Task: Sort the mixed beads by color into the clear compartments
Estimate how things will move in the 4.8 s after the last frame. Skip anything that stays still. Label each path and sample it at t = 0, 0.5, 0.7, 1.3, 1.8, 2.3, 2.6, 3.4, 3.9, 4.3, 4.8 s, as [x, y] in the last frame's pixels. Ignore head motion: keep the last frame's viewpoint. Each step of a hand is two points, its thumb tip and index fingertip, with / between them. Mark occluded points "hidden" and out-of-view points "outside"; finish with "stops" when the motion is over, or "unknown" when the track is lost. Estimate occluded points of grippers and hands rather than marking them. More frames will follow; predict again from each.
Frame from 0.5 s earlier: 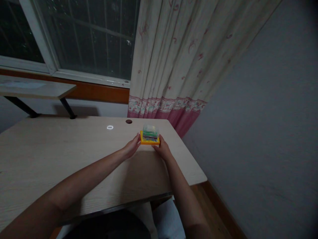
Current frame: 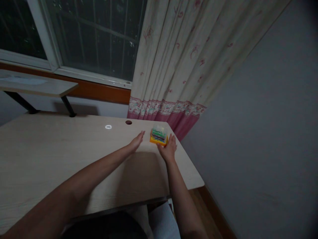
clear case for pale yellow beads: [160, 129] [157, 128] [157, 128] [157, 128] [157, 128] [157, 128] [157, 128] [144, 120] [42, 135] [46, 134] [52, 138]
right hand: [160, 144]/[171, 134] [125, 165]/[127, 150] [124, 166]/[128, 151] unknown

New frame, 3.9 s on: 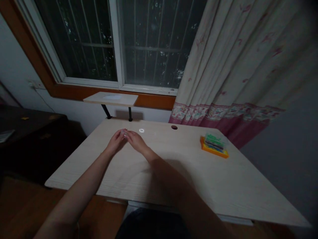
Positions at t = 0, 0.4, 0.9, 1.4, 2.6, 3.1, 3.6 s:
clear case for pale yellow beads: [124, 134] [124, 134] [127, 136] [125, 134] [124, 127] [130, 127] [130, 127]
clear case for green beads: [214, 139] [214, 139] [214, 139] [214, 139] [214, 139] [204, 134] [194, 130]
left hand: [124, 133]/[126, 130] [123, 132]/[124, 132] [124, 133]/[125, 130] [121, 138]/[124, 130] [114, 132]/[111, 128] [121, 134]/[119, 127] [131, 140]/[131, 133]
right hand: [126, 136]/[122, 131] [125, 135]/[124, 133] [132, 133]/[129, 132] [133, 136]/[130, 134] [132, 118]/[133, 119] [194, 130]/[196, 122] [186, 136]/[185, 126]

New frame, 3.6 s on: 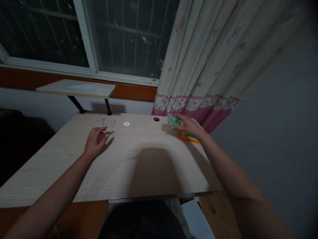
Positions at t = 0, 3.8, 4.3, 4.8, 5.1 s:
clear case for green beads: [174, 121] [86, 127] [92, 123] stops
clear case for brown beads: [189, 132] [189, 132] [191, 132] [177, 125] [124, 131]
left hand: [108, 136]/[108, 128] [77, 128]/[72, 131] [86, 124]/[78, 125] [112, 134]/[110, 130] [120, 134]/[121, 128]
right hand: [165, 128]/[165, 117] [124, 124]/[122, 122] [196, 137]/[194, 133] [176, 128]/[175, 119] [129, 136]/[125, 127]

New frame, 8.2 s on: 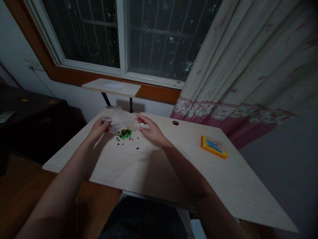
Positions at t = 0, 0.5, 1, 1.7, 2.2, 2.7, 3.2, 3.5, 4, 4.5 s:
clear case for brown beads: [121, 121] [102, 124] stops
clear case for blue beads: [215, 145] [215, 145] [214, 142] [128, 125] [127, 129] [126, 126] [133, 126] [132, 124] [131, 119] [131, 119]
left hand: [111, 122]/[111, 121] [96, 124]/[89, 128] [126, 131]/[124, 118] [127, 124]/[128, 123] [121, 122]/[125, 123] [122, 125]/[121, 118] [126, 130]/[130, 124] [126, 128]/[125, 121] [114, 122]/[116, 117] [116, 123]/[118, 119]
right hand: [138, 129]/[136, 117] [221, 142]/[215, 138] [210, 142]/[213, 134] [128, 129]/[126, 124] [130, 119]/[130, 122] [135, 124]/[134, 123] [143, 132]/[143, 132] [145, 129]/[143, 127] [142, 114]/[141, 116] [147, 122]/[147, 125]

